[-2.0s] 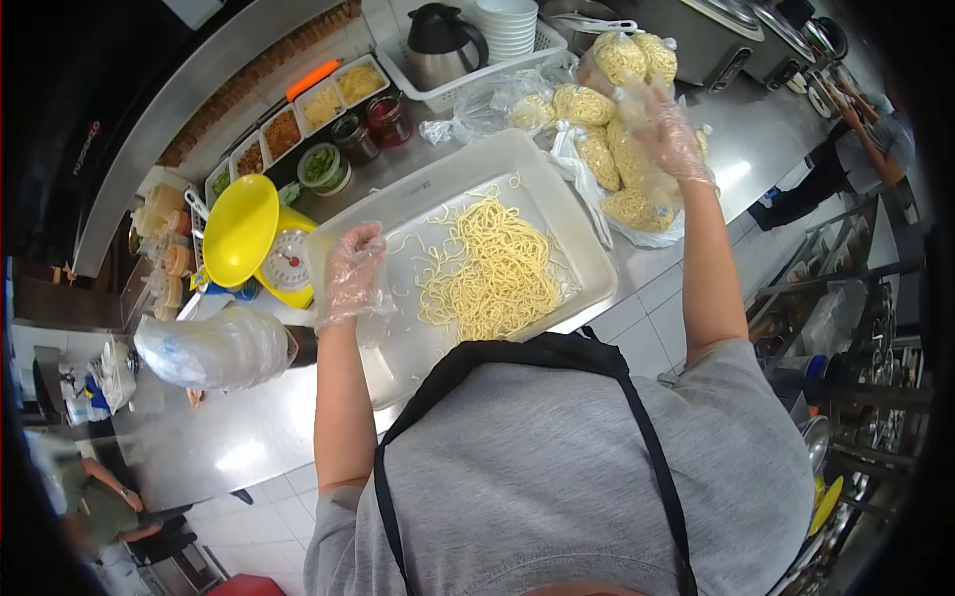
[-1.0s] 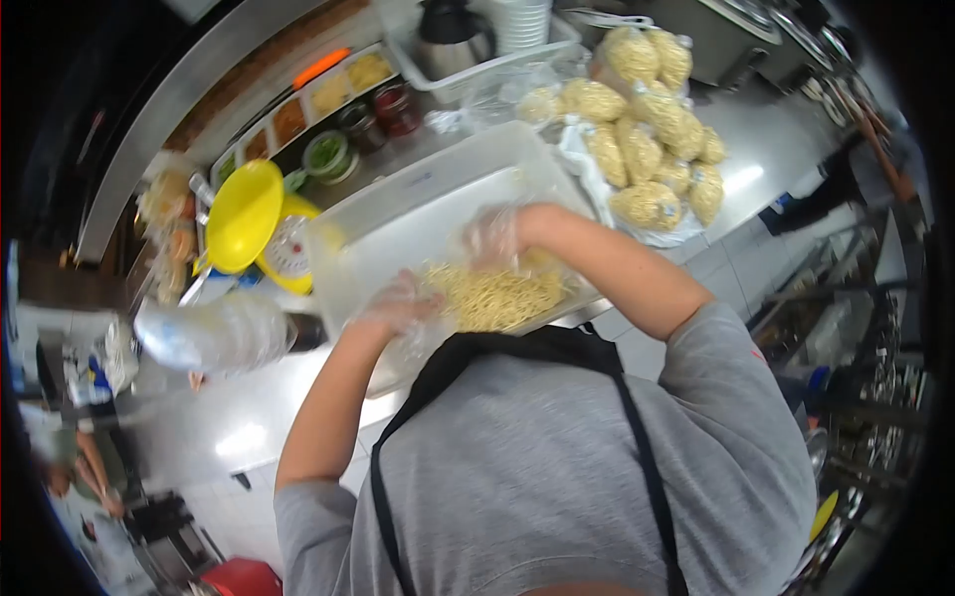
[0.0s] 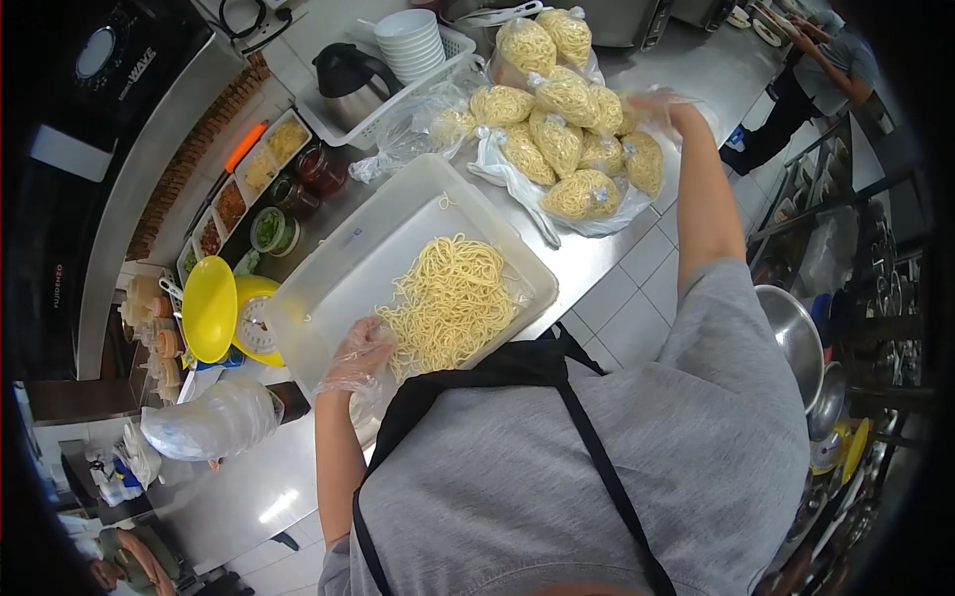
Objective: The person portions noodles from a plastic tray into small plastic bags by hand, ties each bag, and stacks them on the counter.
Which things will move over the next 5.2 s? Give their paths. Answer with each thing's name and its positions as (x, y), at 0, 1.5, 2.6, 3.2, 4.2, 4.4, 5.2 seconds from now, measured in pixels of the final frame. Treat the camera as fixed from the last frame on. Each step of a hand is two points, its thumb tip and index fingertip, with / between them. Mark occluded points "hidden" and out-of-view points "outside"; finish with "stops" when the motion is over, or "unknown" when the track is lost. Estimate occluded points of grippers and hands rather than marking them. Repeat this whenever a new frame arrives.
loose yellow noodles: (451, 302) (451, 302) (451, 302) (451, 302) (464, 308) (470, 322) (438, 292)
small clear plastic bag: hidden (171, 440) (221, 308) (261, 267) (323, 272) (332, 269) (336, 255)
tied bag of noodles: (631, 113) (610, 114) stops
left hand: (391, 341)/(372, 322) (168, 456)/(155, 435) (160, 337)/(160, 335) (252, 322)/(202, 309) (317, 327)/(310, 295) (328, 327)/(320, 294) (389, 319)/(388, 285)
right hand: (620, 99)/(633, 98) (435, 310)/(394, 266) (290, 319)/(298, 196) (343, 218)/(328, 198) (464, 343)/(424, 303) (465, 363)/(441, 337) (388, 276)/(377, 286)

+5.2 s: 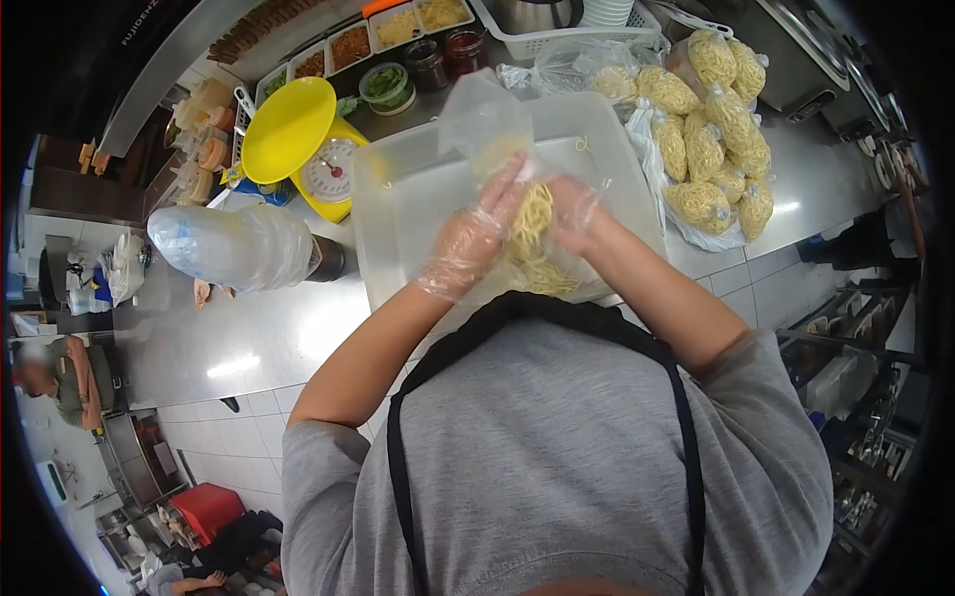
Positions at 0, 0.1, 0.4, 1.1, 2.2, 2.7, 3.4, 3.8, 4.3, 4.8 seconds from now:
loose yellow noodles: (530, 221) (513, 184) (531, 228) (450, 173) (452, 180) (465, 185) (465, 180) (468, 179) (459, 178) (453, 184)
small clear plastic bag: (486, 127) (461, 133) (521, 207) (437, 166) (446, 181) (450, 174) (453, 168) (457, 169) (456, 169) (449, 176)
left hand: (505, 216)/(526, 181) (512, 202)/(508, 154) (512, 175)/(495, 113) (431, 145)/(419, 107) (428, 180)/(420, 132) (424, 187)/(417, 133) (417, 187)/(401, 140) (415, 193)/(400, 142) (436, 203)/(420, 140) (442, 203)/(424, 142)
right hand: (521, 175)/(504, 179) (518, 154)/(500, 155) (516, 182)/(510, 166) (510, 273)/(493, 253) (491, 188)/(474, 158) (469, 120)/(454, 106) (573, 199)/(568, 190) (590, 270)/(594, 263) (550, 231)/(545, 216) (485, 134)/(473, 72)

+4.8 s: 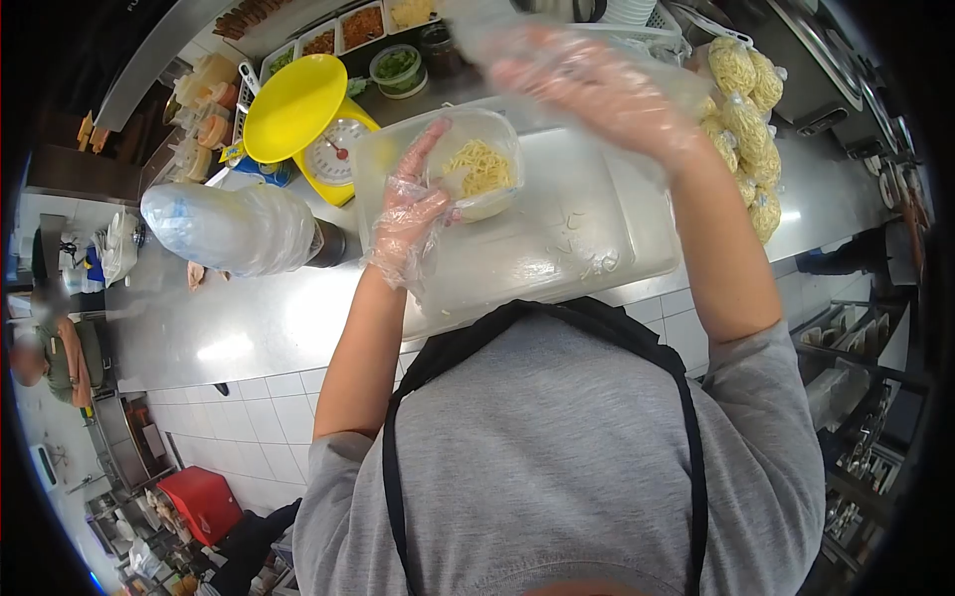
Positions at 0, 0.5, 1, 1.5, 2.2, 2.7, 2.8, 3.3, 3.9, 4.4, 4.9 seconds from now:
loose yellow noodles: (477, 173) (336, 81) (282, 107) (287, 95) (533, 174) (533, 174) (533, 174) (533, 174) (531, 189) (458, 197) (524, 201)
small clear plastic bag: (475, 164) (330, 74) (266, 99) (272, 80) (506, 145) (506, 145) (506, 145) (506, 145) (509, 165) (449, 171) (517, 154)
large crumpled clear plastic bag: (588, 64) (588, 64) (588, 64) (588, 64) (588, 64) (588, 64) (588, 64) (599, 57) (571, 166) (690, 211) (690, 211)
left hand: (461, 191)/(444, 126) (228, 39)/(251, 16) (214, 86)/(217, 90) (220, 62)/(224, 57) (528, 154)/(492, 95) (556, 201)/(551, 185) (547, 201)/(542, 184) (434, 142)/(380, 80) (404, 139)/(398, 145) (363, 124)/(358, 137) (433, 151)/(409, 82)
right hand: (516, 123)/(504, 58) (584, 156)/(592, 135) (574, 191)/(575, 172) (575, 198)/(577, 181) (547, 119)/(597, 46) (556, 43)/(614, 5) (552, 52)/outside (637, 66)/(635, 27) (617, 136)/(605, 117) (493, 178)/(472, 142) (450, 129)/(441, 97)

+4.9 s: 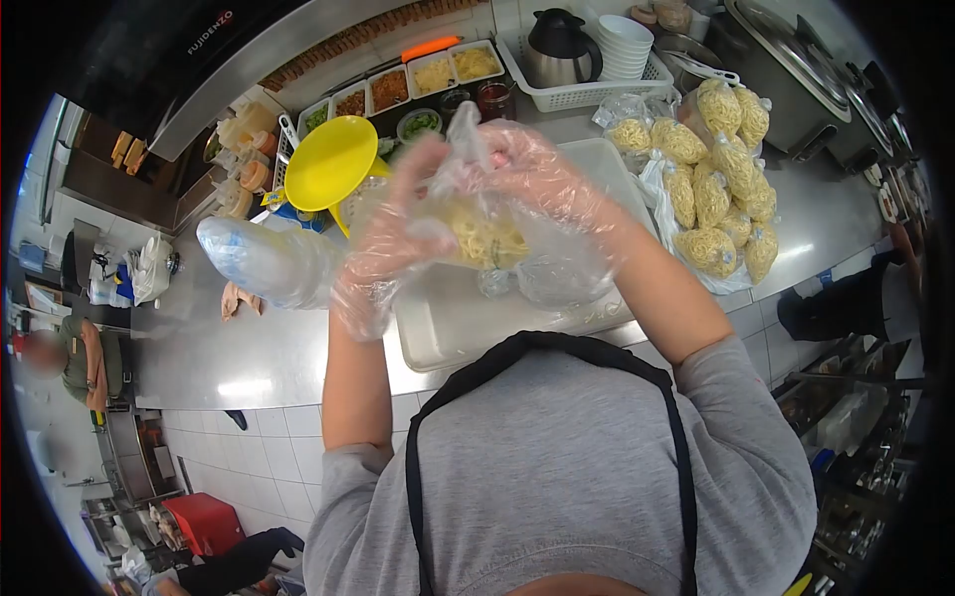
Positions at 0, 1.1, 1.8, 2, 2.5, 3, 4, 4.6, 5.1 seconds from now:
loose yellow noodles: (480, 235) (568, 306) (592, 163) (592, 146) (479, 166) (494, 160) (513, 152) (468, 219) (444, 255)
small clear plastic bag: (475, 212) (581, 275) (575, 156) (567, 150) (472, 164) (488, 160) (508, 154) (436, 209) (445, 250)
large crumpled clear plastic bag: (560, 271) (560, 271) (560, 271) (560, 271) (560, 271) (560, 271) (575, 271) (537, 307) (615, 232)
left hand: (447, 209)/(428, 154) (505, 286)/(523, 252) (444, 147)/(455, 155) (469, 156)/(464, 147) (409, 109)/(431, 123) (537, 214)/(532, 195) (462, 161)/(452, 164) (460, 200)/(451, 203) (473, 220)/(467, 216)
right hand: (462, 191)/(455, 164) (511, 166)/(486, 182) (523, 154)/(500, 149) (489, 184)/(512, 142) (524, 137)/(535, 70) (498, 245)/(490, 202) (474, 189)/(466, 188) (466, 220)/(474, 211) (490, 210)/(490, 223)

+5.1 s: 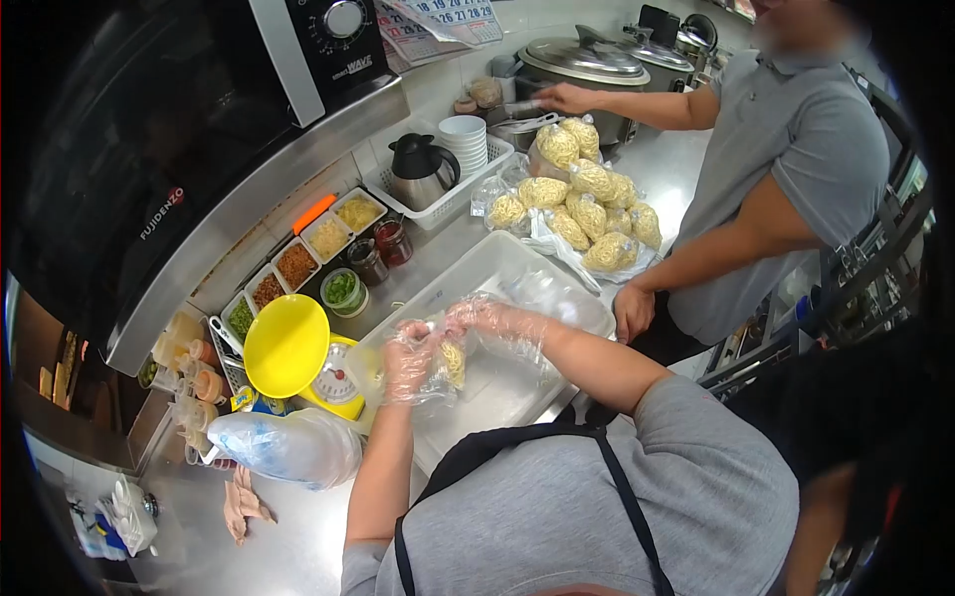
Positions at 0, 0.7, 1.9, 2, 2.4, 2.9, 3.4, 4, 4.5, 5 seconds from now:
small clear plastic bag: (451, 355) (454, 359) (452, 365) (453, 366) (451, 369) (454, 370) (462, 370) stops
left hand: (440, 335)/(432, 335) (441, 336)/(433, 335) (439, 331)/(426, 327) (441, 334)/(428, 329) (439, 333)/(430, 334) (439, 330)/(428, 337) (446, 349)/(433, 348) (444, 363)/(434, 357) stops
right hand: (449, 319)/(452, 331) (453, 331)/(439, 318) (441, 338)/(437, 331) (443, 338)/(438, 333) (445, 344)/(436, 336) (442, 345)/(438, 336) (459, 357)/(446, 344) (473, 351)/(450, 340) (471, 347)/(448, 332) (463, 350)/(442, 332)

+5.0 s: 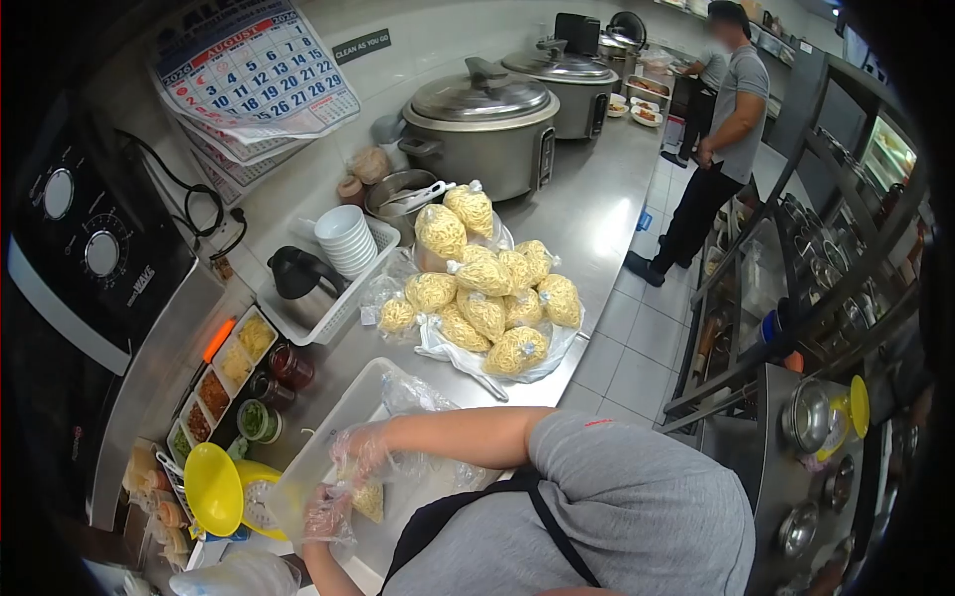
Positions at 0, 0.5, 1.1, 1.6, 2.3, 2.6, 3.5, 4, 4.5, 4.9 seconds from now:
loose yellow noodles: (369, 499) (367, 499) (367, 498) (366, 496) (367, 497) (366, 496) (365, 497) (357, 492) (358, 462) (343, 462)
small clear plastic bag: (367, 496) (366, 496) (366, 495) (365, 493) (365, 494) (364, 494) (363, 495) (355, 491) (358, 462) (343, 462)
left hand: (350, 498)/(336, 492) (350, 497)/(336, 491) (347, 499)/(334, 494) (343, 500)/(332, 496) (345, 501)/(336, 499) (345, 501)/(337, 500) (346, 502)/(337, 502) (341, 505)/(331, 505) (350, 467)/(334, 464) (355, 469)/(316, 448)
right hand: (364, 485)/(344, 465) (364, 484)/(343, 464) (365, 484)/(345, 462) (365, 482)/(345, 459) (363, 481)/(351, 460) (364, 480)/(347, 459) (366, 487)/(355, 465) (424, 469)/(399, 455) (431, 463)/(400, 456) (431, 461)/(403, 452)

